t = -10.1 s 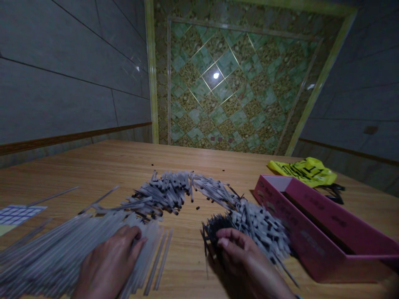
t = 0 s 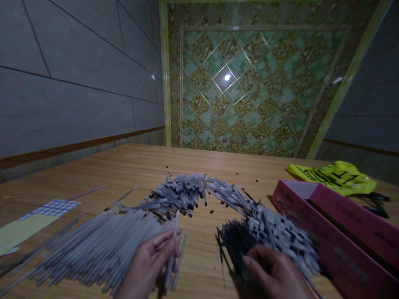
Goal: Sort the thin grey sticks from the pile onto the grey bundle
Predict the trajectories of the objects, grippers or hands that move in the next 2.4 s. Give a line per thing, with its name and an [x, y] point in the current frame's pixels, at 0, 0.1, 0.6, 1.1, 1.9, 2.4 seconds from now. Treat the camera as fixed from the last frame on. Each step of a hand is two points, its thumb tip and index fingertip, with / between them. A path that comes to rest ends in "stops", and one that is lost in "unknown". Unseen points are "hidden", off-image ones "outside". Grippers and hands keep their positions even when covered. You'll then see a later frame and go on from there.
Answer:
thin grey stick: [173, 248] [158, 218] hidden hidden hidden hidden
left hand: [178, 238]/[179, 233] [161, 227]/[158, 219] [145, 227]/[145, 222] [165, 238]/[169, 234] [189, 273]/[194, 281] [191, 285]/[192, 290]
right hand: [246, 255]/[249, 271] [240, 262]/[243, 276] unknown

